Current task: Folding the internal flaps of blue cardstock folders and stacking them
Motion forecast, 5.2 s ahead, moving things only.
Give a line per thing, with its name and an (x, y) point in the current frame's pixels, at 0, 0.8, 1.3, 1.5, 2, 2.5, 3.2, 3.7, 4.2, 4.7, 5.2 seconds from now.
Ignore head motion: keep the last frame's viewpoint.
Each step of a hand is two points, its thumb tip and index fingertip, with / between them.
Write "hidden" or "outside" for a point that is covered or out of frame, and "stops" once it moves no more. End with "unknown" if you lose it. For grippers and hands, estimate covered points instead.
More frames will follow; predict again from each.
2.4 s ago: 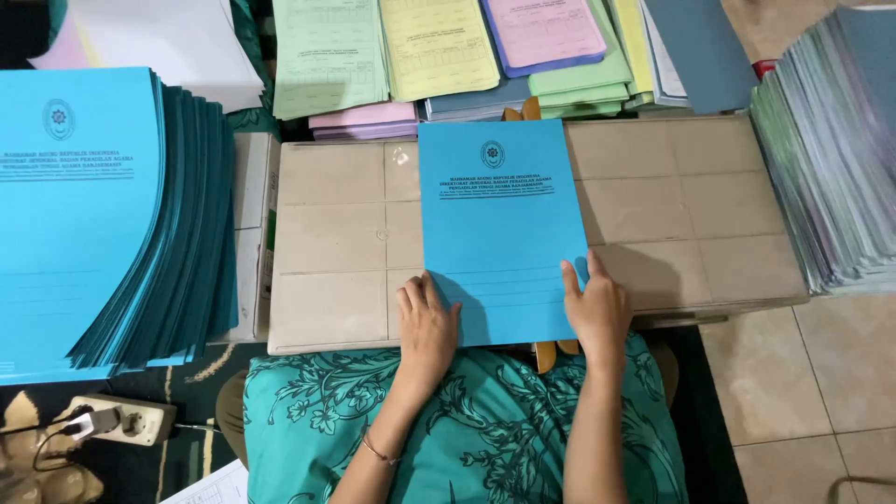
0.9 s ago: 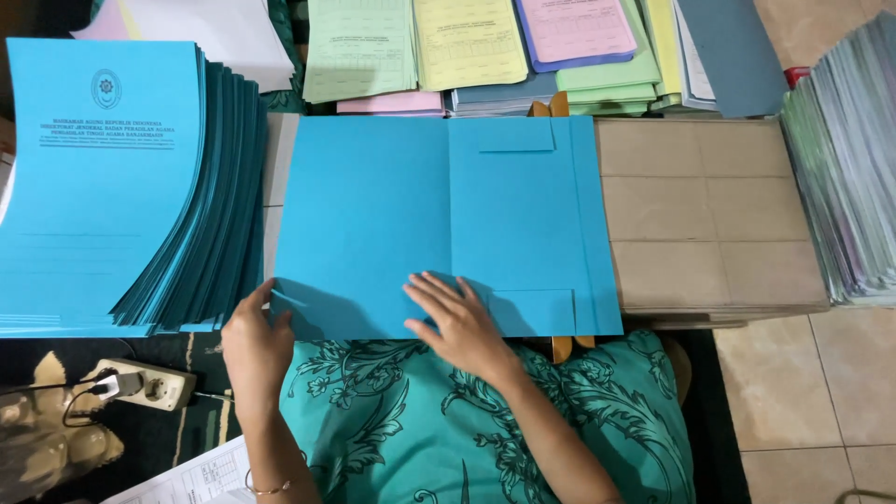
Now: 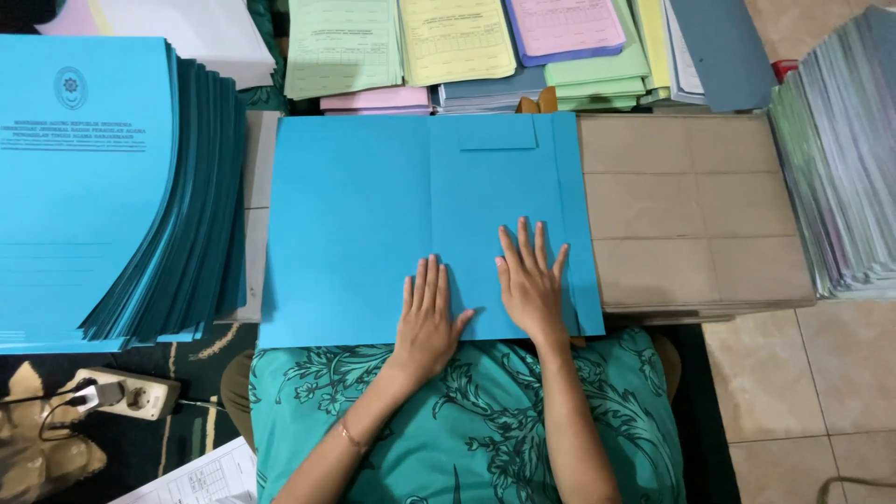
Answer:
blue cardstock folder: (431, 228) (437, 231) (433, 231) (431, 231) (430, 230) (428, 230) (434, 240) stops
left hand: (474, 309)/(444, 266) (461, 170)/(438, 141) (470, 210)/(444, 174) (473, 292)/(447, 247) (465, 232)/(439, 198) (464, 171)/(436, 143) (469, 262)/(439, 225) stops
right hand: (499, 260)/(499, 230) (499, 262)/(501, 231) (497, 263)/(500, 231) (497, 263)/(500, 231) (494, 265)/(498, 233) (494, 265)/(499, 233) (475, 235)/(489, 199) (447, 187)/(464, 148) (436, 146)/(456, 113) (441, 155)/(471, 122) (467, 149)/(490, 121)

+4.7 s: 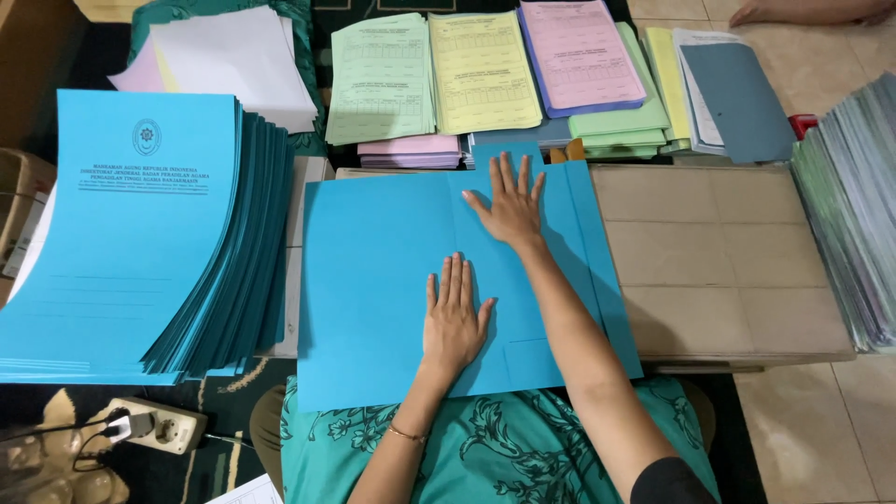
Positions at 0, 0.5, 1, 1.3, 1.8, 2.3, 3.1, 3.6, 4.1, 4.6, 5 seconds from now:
right hand: (465, 193)/(493, 162) (491, 187)/(511, 161) (515, 215)/(548, 186) (541, 241)/(576, 207) (563, 204)/(591, 174) (570, 227)/(594, 196) (579, 316)/(595, 269) (554, 226)/(582, 187) (561, 228)/(589, 194) (589, 321)/(605, 278) (567, 252)/(590, 213)

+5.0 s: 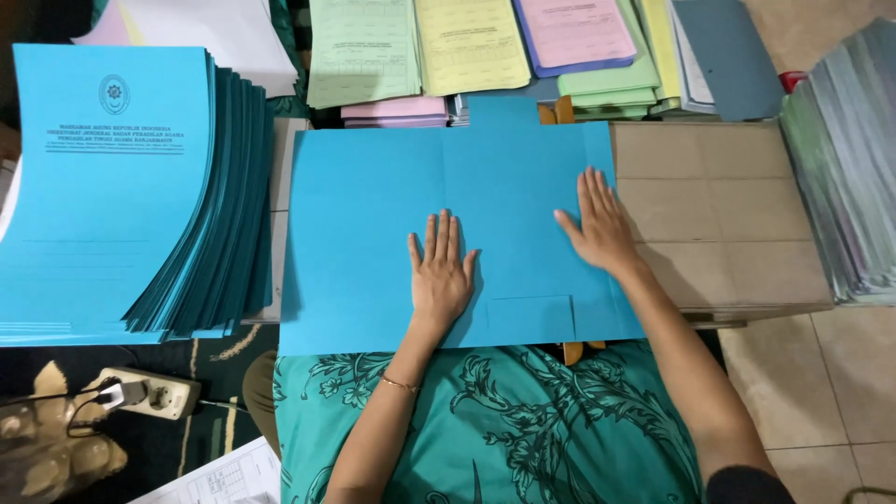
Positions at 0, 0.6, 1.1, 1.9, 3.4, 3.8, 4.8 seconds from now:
left hand: (477, 251)/(454, 218) (482, 228)/(455, 189) (476, 184)/(451, 151) (487, 281)/(466, 242) (487, 264)/(461, 225) (488, 265)/(466, 227) (491, 266)/(469, 228)
right hand: (556, 214)/(580, 175) (544, 173)/(578, 139) (545, 170)/(579, 139) (542, 243)/(555, 204) (480, 377)/(492, 311) (510, 342)/(524, 291) (502, 301)/(517, 253)

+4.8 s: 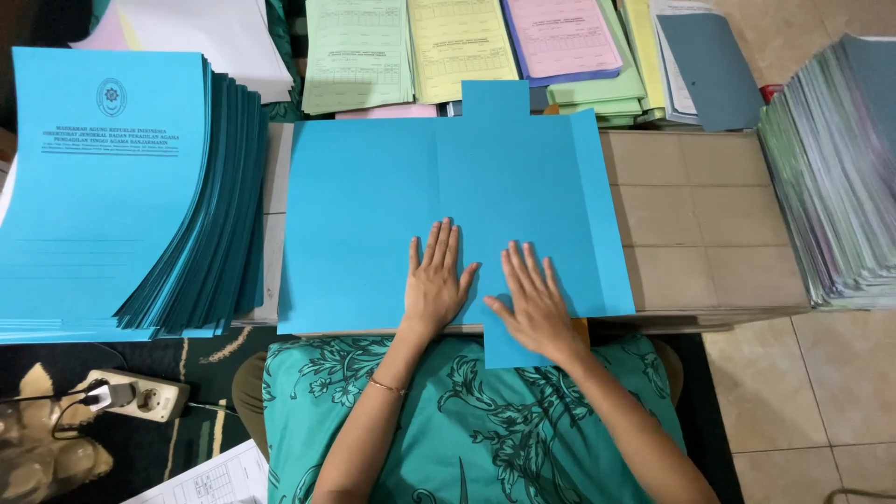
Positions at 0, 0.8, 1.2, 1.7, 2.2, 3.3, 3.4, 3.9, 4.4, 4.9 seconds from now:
left hand: (478, 264)/(456, 227) (472, 262)/(457, 226) (475, 262)/(456, 227) (476, 263)/(458, 229) (476, 262)/(458, 229) (480, 163)/(451, 134) (481, 157)/(451, 129) (489, 238)/(463, 203) (483, 265)/(465, 229) (484, 263)/(466, 229)
right hand: (488, 298)/(503, 252) (474, 282)/(491, 243) (498, 308)/(506, 263) (553, 230)/(576, 195) (542, 163)/(568, 134) (545, 249)/(558, 211) (545, 251)/(559, 213) (543, 254)/(557, 215) (490, 275)/(489, 233) (535, 185)/(560, 152)

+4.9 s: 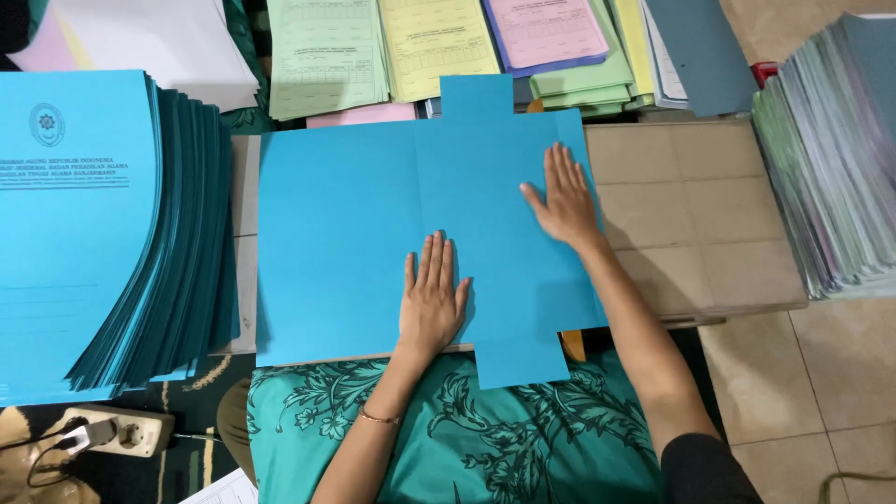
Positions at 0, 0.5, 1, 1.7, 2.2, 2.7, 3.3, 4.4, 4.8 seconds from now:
blue cardstock folder: (428, 235) (426, 234) (425, 230) (428, 233) (431, 242) (429, 231) (429, 232) (443, 221) (438, 227)
left hand: (469, 278)/(449, 241) (467, 278)/(446, 240) (471, 226)/(439, 193) (461, 248)/(428, 211) (453, 267)/(428, 231) (454, 266)/(430, 231) (500, 193)/(479, 159) (494, 264)/(467, 224) (447, 252)/(410, 220)
right hand: (522, 188)/(548, 151) (524, 180)/(551, 146) (540, 253)/(561, 213) (539, 249)/(562, 210) (458, 318)/(462, 271) (522, 197)/(551, 165) (525, 186)/(553, 152) (524, 201)/(550, 169) (573, 252)/(595, 230)

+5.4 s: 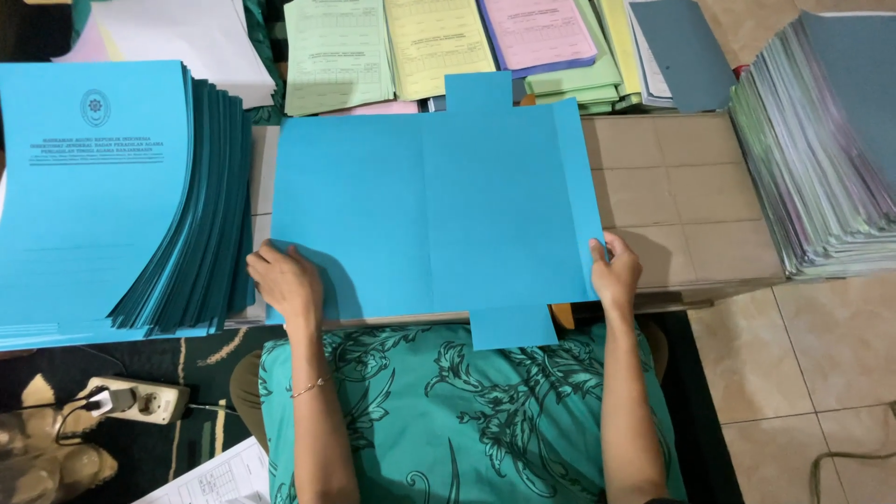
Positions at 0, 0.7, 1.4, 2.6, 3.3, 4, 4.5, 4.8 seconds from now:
blue cardstock folder: (434, 213) (445, 42) (438, 66) (430, 55) stops
blue cardstock folder: (80, 189) (80, 189) (80, 189) (126, 201) (348, 171) (504, 214) (485, 217) (443, 220)
left hand: (294, 250)/(269, 244) (296, 52)/(283, 33) (339, 100)/(319, 82) (193, 262)/(175, 260) (458, 293)/(430, 255) (579, 318)/(584, 289) (430, 263)/(421, 233) (304, 324)/(279, 292)
right hand: (591, 243)/(598, 235) (598, 94)/(609, 91) (558, 96)/(560, 91) (195, 227)/(229, 228) (431, 200)/(435, 184) (575, 234)/(581, 227) (584, 242)/(593, 225) (594, 246)/(597, 228)

